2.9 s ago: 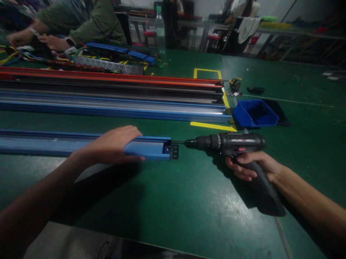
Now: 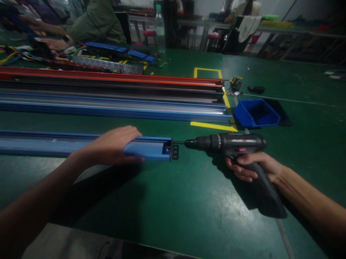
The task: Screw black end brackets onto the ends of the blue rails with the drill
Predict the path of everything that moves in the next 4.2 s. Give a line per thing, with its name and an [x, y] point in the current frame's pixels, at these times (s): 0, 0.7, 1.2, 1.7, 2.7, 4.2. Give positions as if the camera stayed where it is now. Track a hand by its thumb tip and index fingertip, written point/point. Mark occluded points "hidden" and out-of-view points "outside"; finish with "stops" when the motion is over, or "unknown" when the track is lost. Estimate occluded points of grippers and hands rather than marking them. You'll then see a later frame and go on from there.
black cordless drill: [240, 147] [242, 149] [250, 154] [281, 167] outside outside
blue rail: [81, 144] [79, 145] [66, 147] [29, 151] [35, 146] [42, 159]
left hand: [140, 160]/[141, 143] [141, 159]/[141, 142] [144, 159]/[141, 142] [145, 157]/[144, 139] [96, 154]/[102, 133] [140, 167]/[138, 145]
right hand: [238, 162]/[230, 164] [238, 162]/[233, 165] [238, 162]/[229, 164] [242, 164]/[225, 162] [303, 212]/[285, 185] [325, 212]/[300, 177]

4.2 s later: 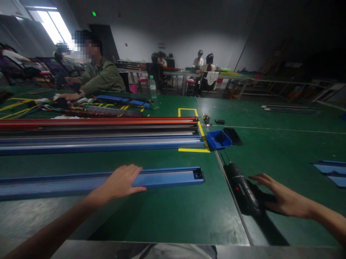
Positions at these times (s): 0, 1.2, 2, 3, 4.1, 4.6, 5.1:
blue rail: [86, 184] [72, 188] [72, 188] [72, 188] [91, 189] [83, 186] [89, 158]
blue rail with shiny inside: [97, 145] [79, 150] [79, 161] [85, 169] [92, 166] stops
left hand: [144, 187]/[141, 170] [94, 152]/[96, 151] [87, 164]/[88, 161] [73, 182]/[77, 168] unknown
right hand: [261, 198]/[247, 178] [188, 155]/[187, 143] [193, 171]/[190, 154] [196, 184]/[194, 159] [207, 179]/[207, 179] [210, 173]/[210, 171] [211, 153]/[212, 150]

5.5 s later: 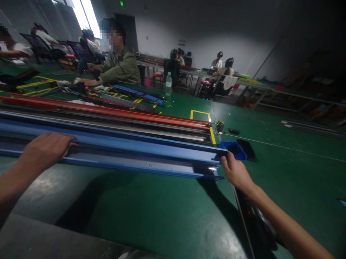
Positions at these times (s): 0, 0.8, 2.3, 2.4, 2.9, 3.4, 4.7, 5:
blue rail: [108, 142] [119, 138] [123, 137] [124, 136] [130, 139] stops
blue rail with shiny inside: [108, 160] [108, 160] [108, 160] [108, 160] [121, 158] [107, 161] [127, 167] [127, 167]
left hand: [73, 145]/[73, 143] [91, 141]/[92, 137] [102, 139]/[105, 137] [105, 138]/[105, 135] [150, 168]/[150, 154] [145, 173]/[144, 157] [232, 240]/[220, 237] [222, 201]/[226, 205]
right hand: [222, 157]/[224, 154] [211, 148]/[212, 151] [207, 147]/[209, 151] [207, 146]/[209, 152] [200, 176]/[205, 159] [190, 178]/[196, 163] unknown

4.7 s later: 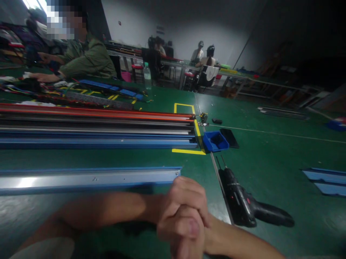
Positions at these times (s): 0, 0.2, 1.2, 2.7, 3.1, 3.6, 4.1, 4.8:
blue rail with shiny inside: [86, 179] [86, 179] [87, 176] [86, 179] [83, 177] [82, 177] [86, 176] [77, 177]
black end bracket: hidden hidden [223, 133] [186, 165] [173, 173] [165, 173] stops
left hand: [211, 236]/[202, 232] [198, 198]/[207, 198] [157, 187]/[160, 168] [151, 186]/[154, 169] [148, 185]/[152, 167] [149, 185]/[151, 168] [164, 182]/[167, 162] [171, 182]/[172, 167]

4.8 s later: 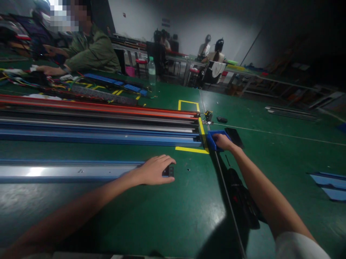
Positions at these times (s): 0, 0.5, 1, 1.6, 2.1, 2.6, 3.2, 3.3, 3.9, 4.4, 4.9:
black cordless drill: [243, 200] [243, 200] [243, 200] [243, 200] [243, 200] [246, 204] [245, 206] [246, 209] [228, 195] [206, 188] [207, 187]
blue rail with shiny inside: [84, 171] [80, 171] [76, 174] [84, 176] [82, 174] [79, 178] stops
black end bracket: [170, 170] [169, 170] [168, 171] [168, 171] [164, 173] [164, 175] [164, 177] [164, 178] [164, 178] hidden hidden
small screw: hidden hidden hidden [179, 176] [179, 177] [180, 179] [182, 173] [177, 166] [155, 150] [153, 160] [153, 165]
left hand: [174, 179]/[175, 165] [172, 180]/[173, 167] [171, 180]/[172, 167] [170, 179]/[173, 166] [165, 180]/[171, 165] [179, 180]/[182, 178] [181, 174]/[181, 177] [178, 168]/[178, 170] [161, 152]/[159, 151] [160, 159]/[157, 159] [160, 164]/[157, 165]
right hand: [208, 141]/[209, 138] [214, 143]/[210, 144] [211, 136]/[213, 132] [180, 177]/[178, 177] [240, 185]/[233, 176] [262, 217]/[251, 200] [258, 211]/[247, 199] [263, 214]/[249, 198] [232, 201]/[213, 186] [215, 202]/[200, 194] [218, 206]/[201, 198]

